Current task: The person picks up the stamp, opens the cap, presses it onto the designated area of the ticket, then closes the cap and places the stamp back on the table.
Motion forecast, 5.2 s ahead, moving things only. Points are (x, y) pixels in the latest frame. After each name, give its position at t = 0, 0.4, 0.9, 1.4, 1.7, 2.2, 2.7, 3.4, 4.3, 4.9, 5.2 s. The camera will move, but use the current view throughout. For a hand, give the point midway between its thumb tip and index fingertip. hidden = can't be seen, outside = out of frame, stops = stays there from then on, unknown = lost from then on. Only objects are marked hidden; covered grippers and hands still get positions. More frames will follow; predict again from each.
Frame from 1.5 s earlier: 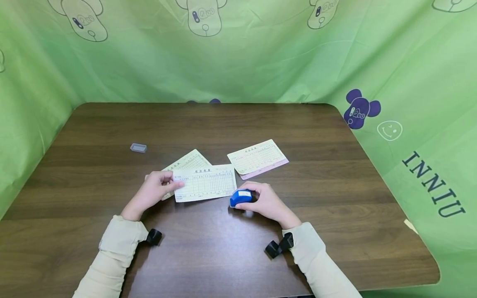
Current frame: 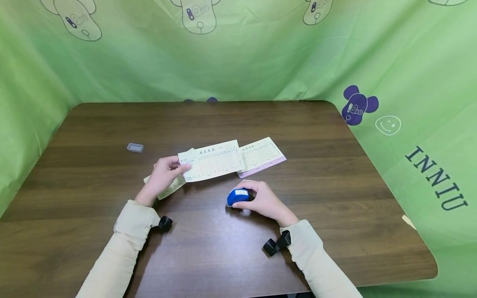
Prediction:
white paper ticket: (210, 161) (216, 157) (221, 154) (225, 153) (228, 151) (235, 149) (241, 146) (248, 145) (248, 151) stops
left hand: (202, 166) (209, 162) (214, 159) (218, 158) (221, 157) (228, 156) (234, 152) (241, 150) stops

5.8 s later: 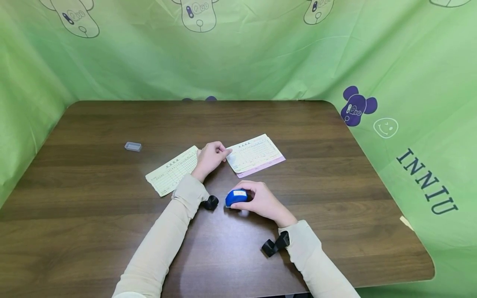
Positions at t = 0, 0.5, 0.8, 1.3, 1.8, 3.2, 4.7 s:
left hand: (241, 152) (237, 152) (235, 154) (232, 153) (223, 155) (188, 161) (166, 170)

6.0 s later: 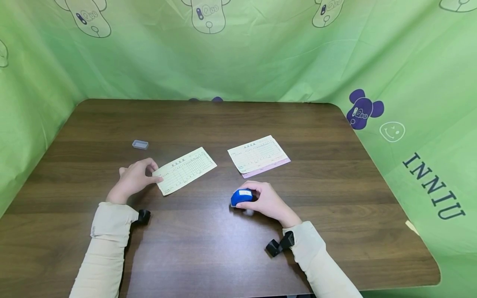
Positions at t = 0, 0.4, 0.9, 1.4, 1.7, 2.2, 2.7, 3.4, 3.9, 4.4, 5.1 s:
pale yellow paper ticket: (184, 171) (187, 179) (192, 180) (194, 179) (200, 184) (206, 191) (209, 198) stops
left hand: (172, 175) (174, 173) (178, 175) (181, 175) (186, 178) (193, 185) (195, 188) (194, 191) (195, 191) (207, 186) (214, 202)

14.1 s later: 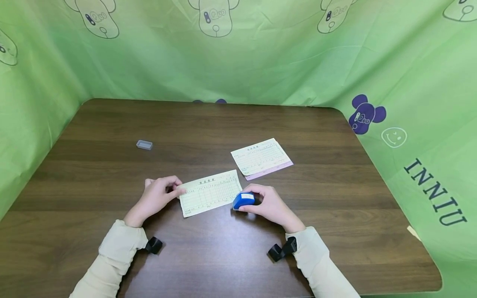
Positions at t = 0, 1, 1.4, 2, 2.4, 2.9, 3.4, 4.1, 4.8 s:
pale yellow paper ticket: (210, 194) (213, 177) (216, 173) (221, 163) (227, 159) (236, 155) (244, 151) (254, 148) (255, 149)
left hand: (196, 191) (198, 176) (202, 171) (207, 164) (214, 161) (223, 157) (232, 153) (243, 150) (245, 150)

